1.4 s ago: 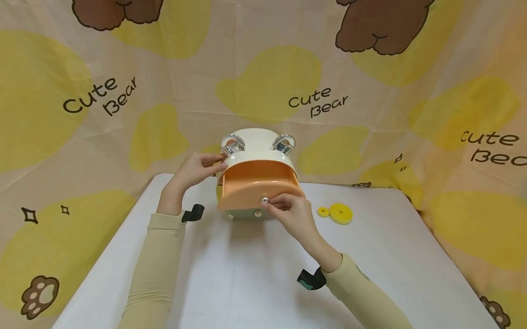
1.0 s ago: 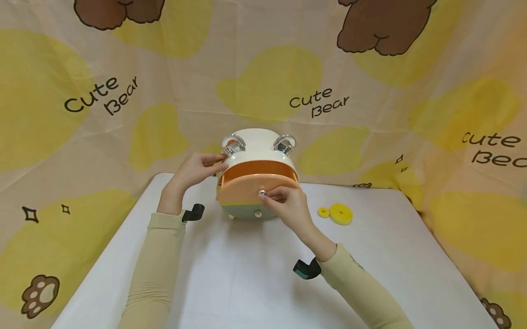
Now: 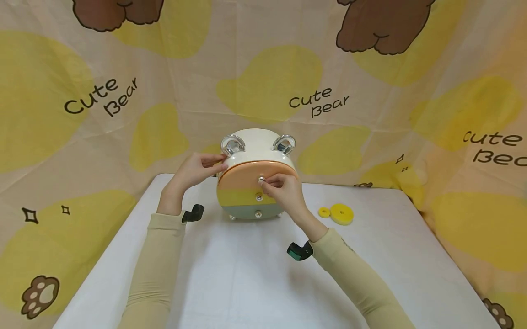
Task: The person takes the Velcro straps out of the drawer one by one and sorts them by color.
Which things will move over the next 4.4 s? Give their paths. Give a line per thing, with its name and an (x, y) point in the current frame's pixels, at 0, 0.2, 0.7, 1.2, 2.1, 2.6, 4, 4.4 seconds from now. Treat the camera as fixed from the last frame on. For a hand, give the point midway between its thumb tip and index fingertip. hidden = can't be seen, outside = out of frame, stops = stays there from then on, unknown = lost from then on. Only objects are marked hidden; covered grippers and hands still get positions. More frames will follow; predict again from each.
right hand: (258, 185) (258, 183) (258, 183) (259, 184) (254, 202) (254, 200) (257, 218) (257, 223)

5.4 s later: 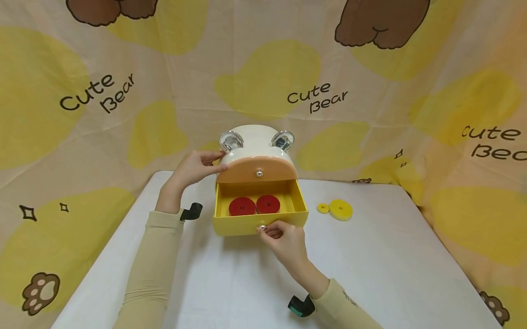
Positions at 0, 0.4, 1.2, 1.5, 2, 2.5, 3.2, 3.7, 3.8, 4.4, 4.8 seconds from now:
right hand: (258, 233) (258, 236) (258, 240) (259, 241) (265, 239) (280, 209) (263, 191) (259, 194) (259, 195) (260, 204) (262, 208)

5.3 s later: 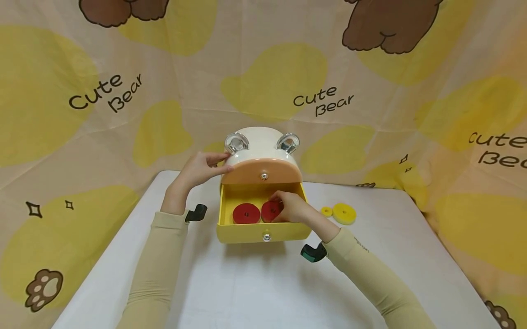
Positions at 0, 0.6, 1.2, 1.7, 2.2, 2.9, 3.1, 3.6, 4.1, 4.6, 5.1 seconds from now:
red Velcro roll: (273, 211) (275, 202) (281, 198) (294, 193) (310, 195) (331, 197) (334, 200) (334, 211) (331, 220) (330, 223) (330, 224)
right hand: (267, 212) (267, 203) (274, 198) (287, 193) (303, 194) (325, 196) (328, 198) (329, 208) (326, 218) (325, 222) (326, 223)

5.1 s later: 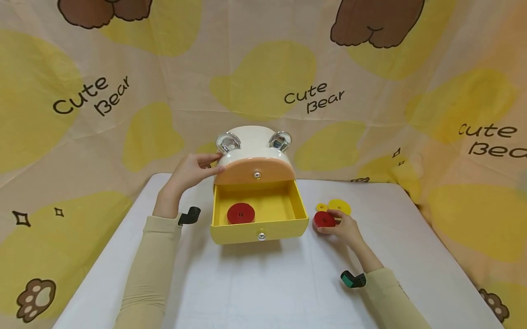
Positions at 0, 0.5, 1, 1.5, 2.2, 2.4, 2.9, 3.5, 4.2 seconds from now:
right hand: (321, 220) (319, 221) (319, 221) (320, 221) (324, 217) (326, 213) (324, 204) (313, 194) (286, 191)

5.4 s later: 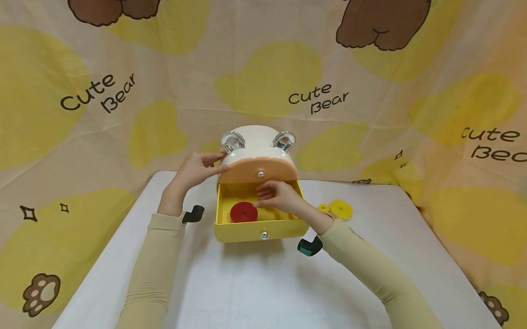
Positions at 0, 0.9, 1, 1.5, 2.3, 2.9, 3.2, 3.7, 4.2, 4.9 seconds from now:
red Velcro roll: (244, 213) (244, 213) (244, 213) (244, 212) (246, 212) (254, 207) (257, 202) (270, 193) (285, 190) (306, 190)
right hand: (252, 198) (245, 210) (244, 211) (244, 212) (245, 213) (252, 208) (256, 204) (269, 195) (284, 191) (303, 191)

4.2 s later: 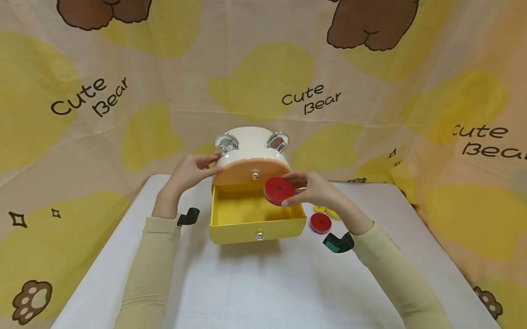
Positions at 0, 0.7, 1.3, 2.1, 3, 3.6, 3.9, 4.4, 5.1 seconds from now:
red Velcro roll: (279, 190) (300, 190) (318, 191) (335, 202) (343, 212) (346, 224) stops
right hand: (278, 192) (298, 192) (316, 192) (335, 202) (342, 212) (345, 225) (346, 228) stops

